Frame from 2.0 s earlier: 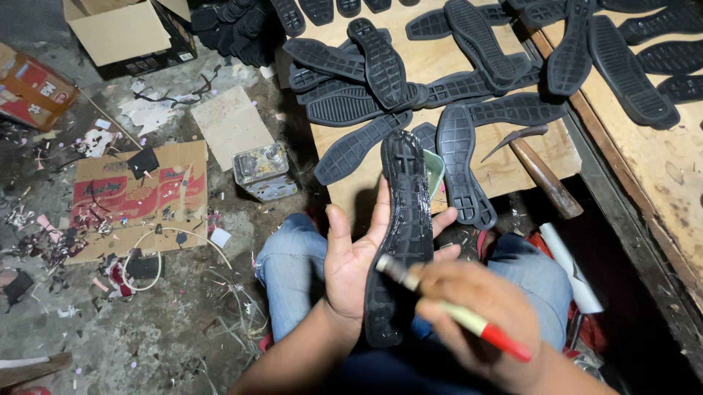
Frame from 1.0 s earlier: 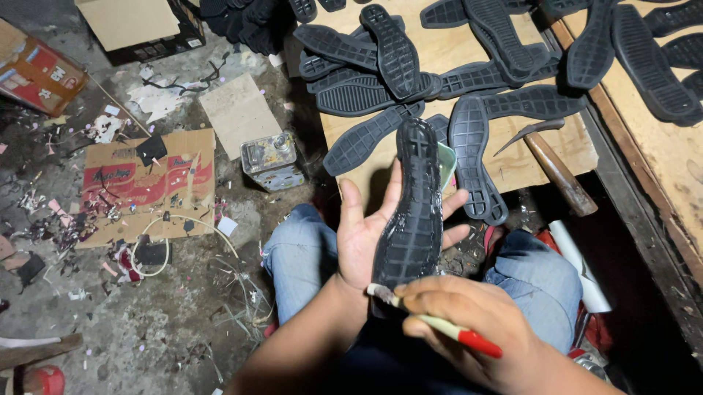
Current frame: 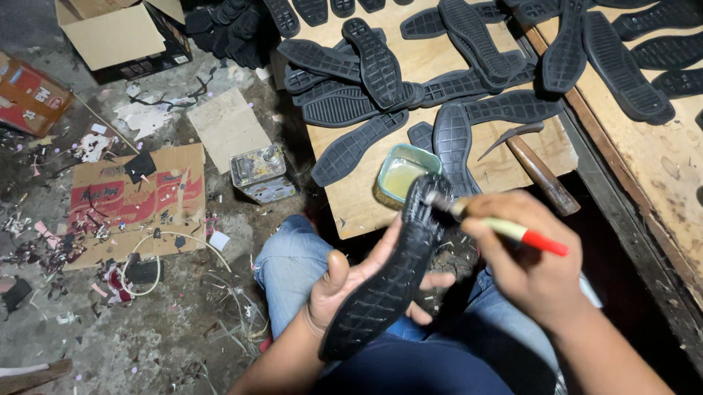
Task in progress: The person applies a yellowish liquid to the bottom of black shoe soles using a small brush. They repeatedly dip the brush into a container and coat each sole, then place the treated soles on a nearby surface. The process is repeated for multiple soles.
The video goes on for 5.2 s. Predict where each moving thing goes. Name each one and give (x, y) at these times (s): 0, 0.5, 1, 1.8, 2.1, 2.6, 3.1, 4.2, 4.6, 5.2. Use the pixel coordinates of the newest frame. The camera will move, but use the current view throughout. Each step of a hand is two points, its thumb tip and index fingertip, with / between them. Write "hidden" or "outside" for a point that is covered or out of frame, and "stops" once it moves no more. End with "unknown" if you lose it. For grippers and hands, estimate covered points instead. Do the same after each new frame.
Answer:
small brush with red-tipped handle: (494, 224) (425, 312) (438, 286) (401, 324) (401, 314) (427, 302) (494, 243) (509, 220) (510, 206) (450, 337)
black shoe sole: (393, 270) (387, 243) (372, 214) (375, 221) (373, 212) (358, 195) (378, 230) (392, 285) (391, 290) (364, 239)
left hand: (329, 252)/(414, 214) (319, 211)/(394, 185) (304, 185)/(367, 149) (306, 190)/(378, 159) (306, 179)/(372, 143) (285, 176)/(346, 132) (305, 205)/(384, 174) (328, 259)/(417, 231) (331, 270)/(417, 235) (297, 208)/(372, 179)
right hand: (463, 228)/(467, 218) (412, 310)/(407, 296) (423, 328)/(405, 292) (390, 322)/(377, 303) (398, 322)/(381, 297) (409, 307)/(412, 288) (466, 252)/(466, 234) (490, 220)/(496, 204) (496, 206)/(497, 194) (428, 338)/(424, 321)

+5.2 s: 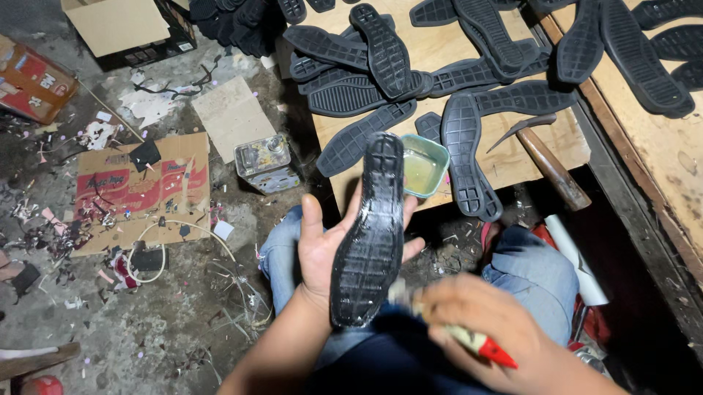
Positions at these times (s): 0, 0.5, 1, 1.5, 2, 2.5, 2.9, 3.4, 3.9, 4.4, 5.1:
small brush with red-tipped handle: (457, 331) (463, 367) (601, 251) outside outside outside outside outside outside (681, 324) (488, 157)
black shoe sole: (371, 230) (378, 203) (508, 301) outside outside outside outside outside outside hidden hidden
left hand: (302, 198)/(379, 169) (311, 171)/(367, 133) (461, 242)/(536, 250) (548, 270)/(574, 280) (580, 291)/(572, 304) (523, 269)/(532, 287) (494, 260)/(506, 280) (489, 267)/(498, 285) (503, 277)/(511, 292) (509, 276)/(509, 244) (404, 289)/(401, 263)
right hand: (434, 332)/(430, 315) (444, 364)/(440, 351) (591, 251)/(580, 211) outside outside outside outside outside outside (647, 307)/(657, 297) (463, 178)/(491, 168)

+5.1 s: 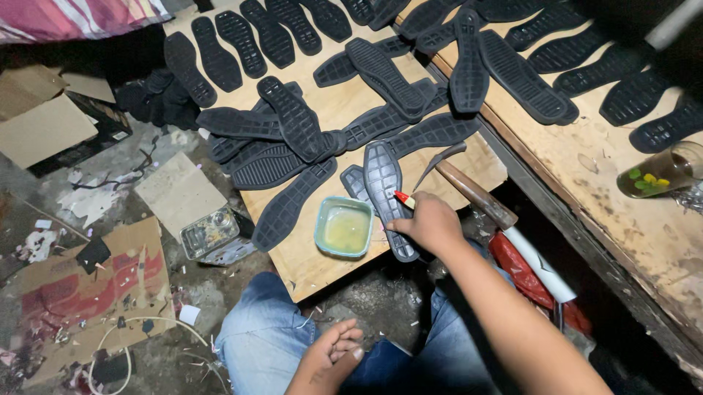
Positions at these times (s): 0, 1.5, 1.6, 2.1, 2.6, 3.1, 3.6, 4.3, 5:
small brush with red-tipped handle: (409, 202) (498, 285) (490, 287) (435, 319) (486, 243) (536, 181) (476, 132) (434, 118) (421, 295)
black shoe sole: (388, 199) (448, 278) (440, 280) (386, 297) (443, 239) (511, 157) (526, 144) (498, 164) (498, 164)
black shoe sole: (362, 192) (376, 279) (375, 277) (374, 265) (452, 240) (517, 162) (536, 156) (513, 166) (513, 166)
stacked pair of black shoe soles: (386, 77) (386, 77) (386, 77) (386, 77) (386, 77) (386, 77) (386, 77) (385, 69) (337, 264)
left hand: (360, 354)/(356, 323) (348, 297)/(371, 275) (347, 295)/(370, 275) (379, 327)/(389, 296) (337, 321)/(326, 267) (245, 303)/(288, 277) (238, 295)/(288, 275) (249, 295)/(296, 284) (303, 297)/(314, 264)
right hand: (389, 228)/(415, 210) (463, 287)/(448, 270) (459, 290)/(447, 275) (401, 330)/(410, 320) (452, 245)/(454, 231) (517, 146)/(513, 150) (455, 141)/(465, 128) (411, 95)/(408, 100) (399, 302)/(381, 287)

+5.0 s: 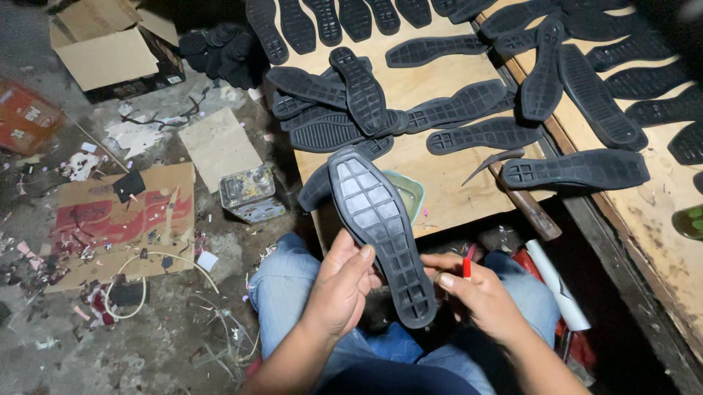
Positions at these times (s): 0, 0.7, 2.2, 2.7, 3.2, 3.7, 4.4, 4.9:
small brush with red-tipped handle: (466, 276) (455, 285) (593, 185) (627, 150) (646, 101) (535, 268) (456, 300) (420, 204)
stacked pair of black shoe soles: (382, 235) (393, 249) (586, 149) (569, 161) stops
black shoe sole: (596, 95) (596, 95) (596, 95) (596, 95) (599, 83) (431, 215) (364, 248) (326, 290)
left hand: (369, 246)/(381, 220) (377, 259)/(389, 232) (302, 255)/(329, 237) (286, 239)/(323, 232) (283, 232)/(321, 225) (371, 267)/(386, 227) (355, 271)/(368, 222) (293, 259)/(338, 240)
right hand: (445, 278)/(425, 263) (424, 290)/(416, 266) (590, 146)/(584, 150) (595, 140)/(596, 144) (609, 107)/(649, 89) (530, 243)/(491, 255) (434, 284)/(429, 301) (415, 215)/(417, 202)

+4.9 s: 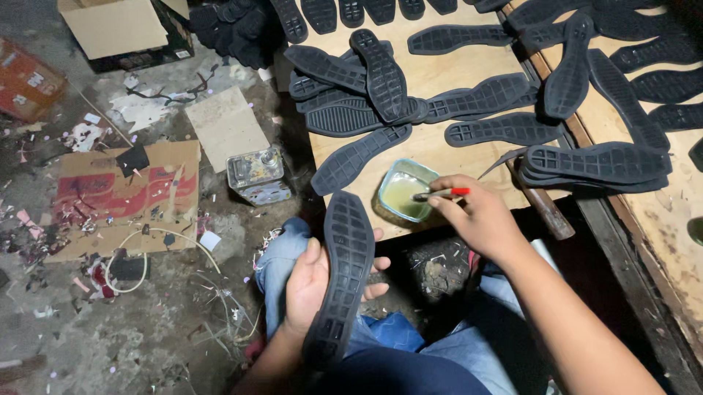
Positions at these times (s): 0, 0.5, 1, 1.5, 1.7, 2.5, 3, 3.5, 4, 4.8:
small brush with red-tipped handle: (442, 194) (424, 187) (485, 226) (492, 262) (459, 298) (464, 333) (449, 348) (425, 194) (443, 215) (461, 297)
black shoe sole: (343, 274) (322, 261) (350, 241) (387, 248) (386, 238) (387, 205) (378, 182) (334, 215) (335, 203) (384, 189)
left hand: (314, 241)/(360, 225) (303, 243)/(320, 220) (334, 259)/(351, 198) (370, 274)/(392, 208) (366, 264)/(395, 196) (374, 226)/(379, 150) (368, 204)/(361, 129) (316, 203)/(319, 171) (312, 199)/(328, 173) (367, 193)/(376, 150)
right hand: (436, 205)/(438, 192) (421, 197)/(420, 185) (480, 226)/(469, 220) (472, 272)/(474, 253) (446, 314)/(445, 298) (440, 341)/(444, 317) (434, 353)/(430, 326) (418, 204)/(420, 190) (436, 225)/(438, 210) (441, 301)/(443, 289)

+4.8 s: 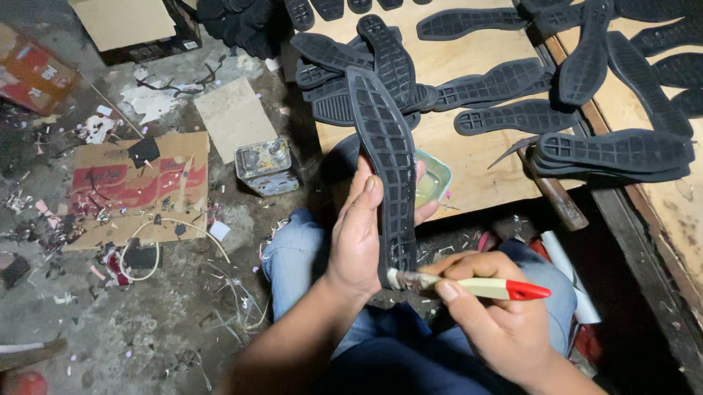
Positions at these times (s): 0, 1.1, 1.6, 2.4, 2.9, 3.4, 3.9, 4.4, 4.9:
small brush with red-tipped handle: (468, 285) (489, 293) (488, 186) (496, 198) (486, 249) (504, 208) (531, 210) (522, 237) (527, 253)
black shoe sole: (390, 176) (402, 193) (346, 227) (358, 245) (387, 249) (387, 271) (392, 275) (393, 278) (387, 277)
left hand: (372, 179)/(382, 136) (371, 185)/(401, 154) (314, 237)/(345, 161) (347, 254)/(370, 181) (374, 260)/(393, 175) (372, 275)/(415, 204) (372, 282)/(418, 217) (375, 286)/(422, 221) (368, 283)/(413, 219)
right hand: (446, 290)/(449, 277) (462, 299)/(464, 277) (474, 200)/(476, 189) (468, 201)/(463, 201) (460, 251)/(465, 236) (480, 212)/(484, 196) (500, 211)/(506, 200) (493, 234)/(501, 219) (497, 249)/(502, 233)

